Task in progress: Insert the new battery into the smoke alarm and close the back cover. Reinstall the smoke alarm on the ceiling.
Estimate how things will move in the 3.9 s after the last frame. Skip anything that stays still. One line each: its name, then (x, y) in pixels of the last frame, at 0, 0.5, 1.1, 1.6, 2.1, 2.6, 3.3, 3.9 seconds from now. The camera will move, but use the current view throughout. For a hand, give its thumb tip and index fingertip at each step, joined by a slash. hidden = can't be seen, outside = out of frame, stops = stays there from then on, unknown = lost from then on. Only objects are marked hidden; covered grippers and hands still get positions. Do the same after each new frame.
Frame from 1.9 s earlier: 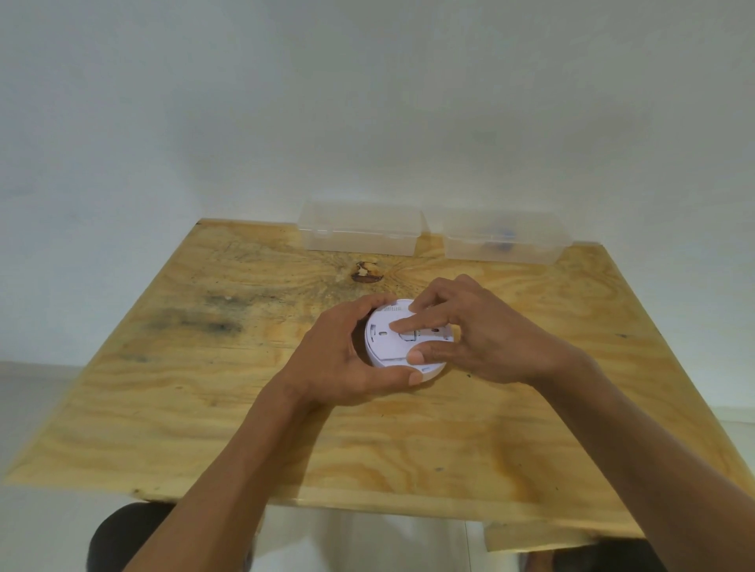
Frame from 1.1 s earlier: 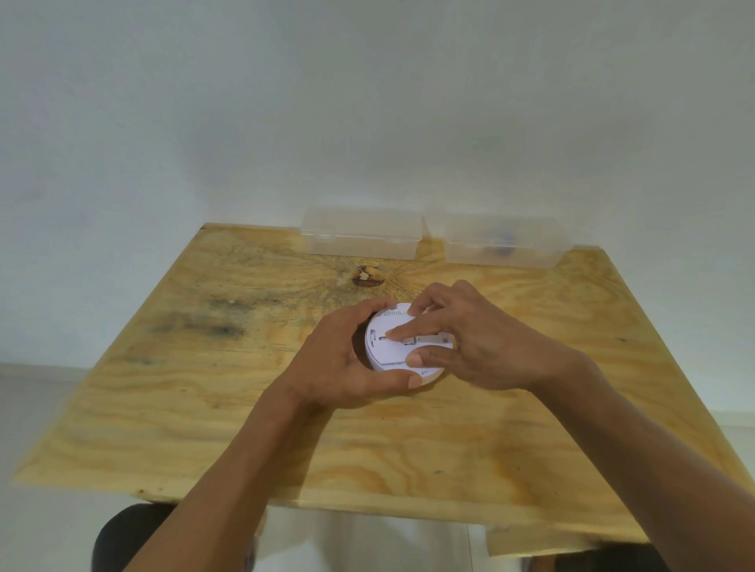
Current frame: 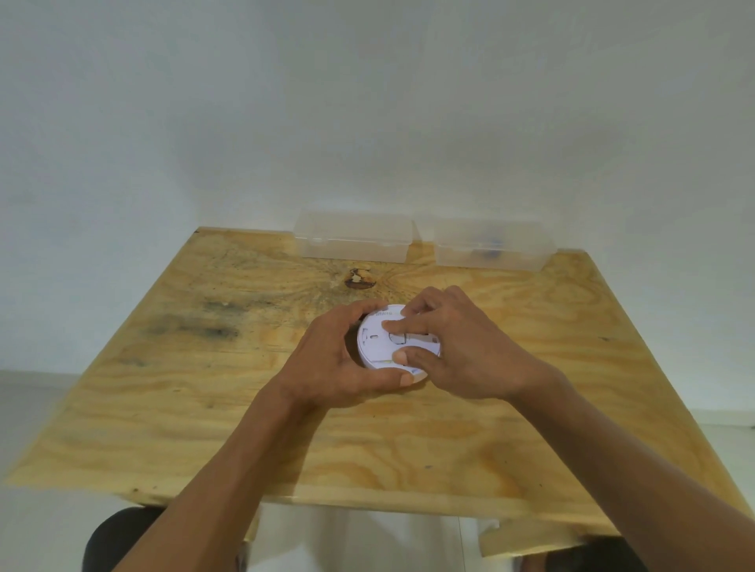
round white smoke alarm: (399, 343) (398, 344) (399, 343) (399, 343) (400, 333) (415, 309) (418, 319) (422, 321)
left hand: (411, 374)/(392, 307) (414, 376)/(393, 309) (413, 379)/(390, 308) (394, 385)/(385, 312) (391, 344)/(397, 322) (386, 311)/(396, 295) (391, 322)/(394, 302) (394, 324)/(397, 307)
right hand: (393, 350)/(382, 318) (388, 351)/(402, 305) (395, 357)/(412, 308) (420, 351)/(406, 324) (400, 367)/(408, 319) (455, 309)/(439, 298) (454, 320)/(446, 307) (456, 318)/(447, 310)

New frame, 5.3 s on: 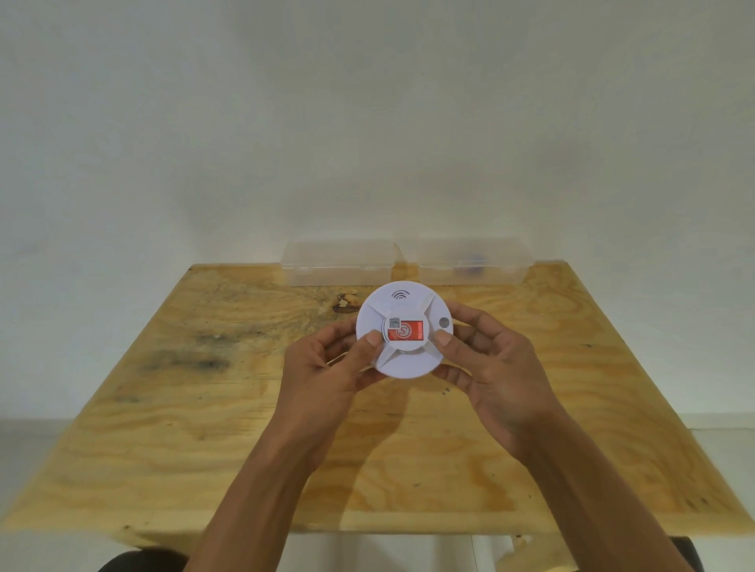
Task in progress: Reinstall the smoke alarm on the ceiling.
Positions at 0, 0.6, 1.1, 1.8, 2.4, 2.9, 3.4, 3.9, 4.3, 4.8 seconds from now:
round white smoke alarm: (405, 329) (409, 331) (409, 330) (406, 331) (401, 322) (388, 304) (411, 214) outside hidden hidden
left hand: (379, 335)/(380, 319) (385, 343)/(381, 316) (386, 343)/(381, 316) (383, 345)/(379, 317) (376, 338)/(369, 310) (362, 308)/(364, 296) (378, 219)/(375, 211) outside unknown
right hand: (439, 339)/(437, 309) (439, 342)/(442, 312) (440, 341)/(443, 311) (439, 340)/(441, 311) (439, 332)/(431, 314) (417, 313)/(416, 299) (447, 220)/(443, 211) outside unknown

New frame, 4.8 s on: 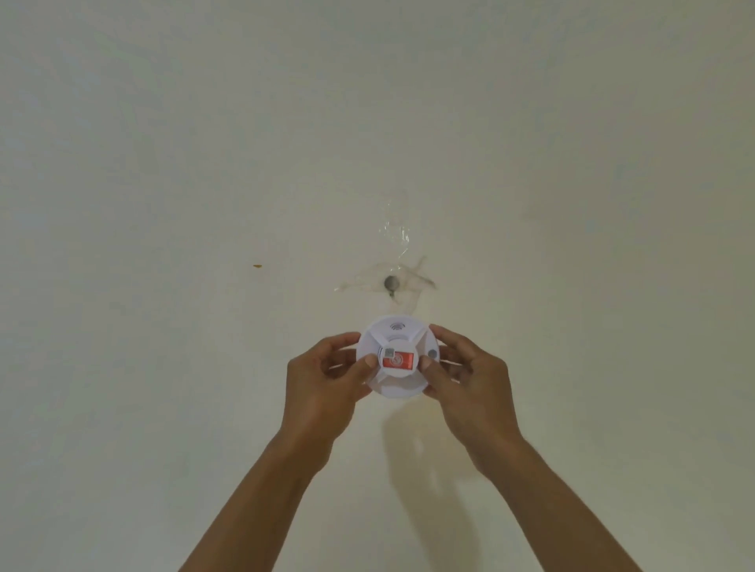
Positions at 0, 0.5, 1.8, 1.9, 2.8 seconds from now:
round white smoke alarm: (398, 356) (392, 283) (395, 293) stops
left hand: (375, 360)/(364, 339) (372, 287)/(364, 269) (374, 293)/(362, 277) (374, 292)/(362, 278) (372, 292)/(357, 282)
right hand: (420, 358)/(428, 326) (415, 281)/(420, 262) (417, 289)/(425, 270) (417, 289)/(427, 270) (419, 290)/(424, 276)

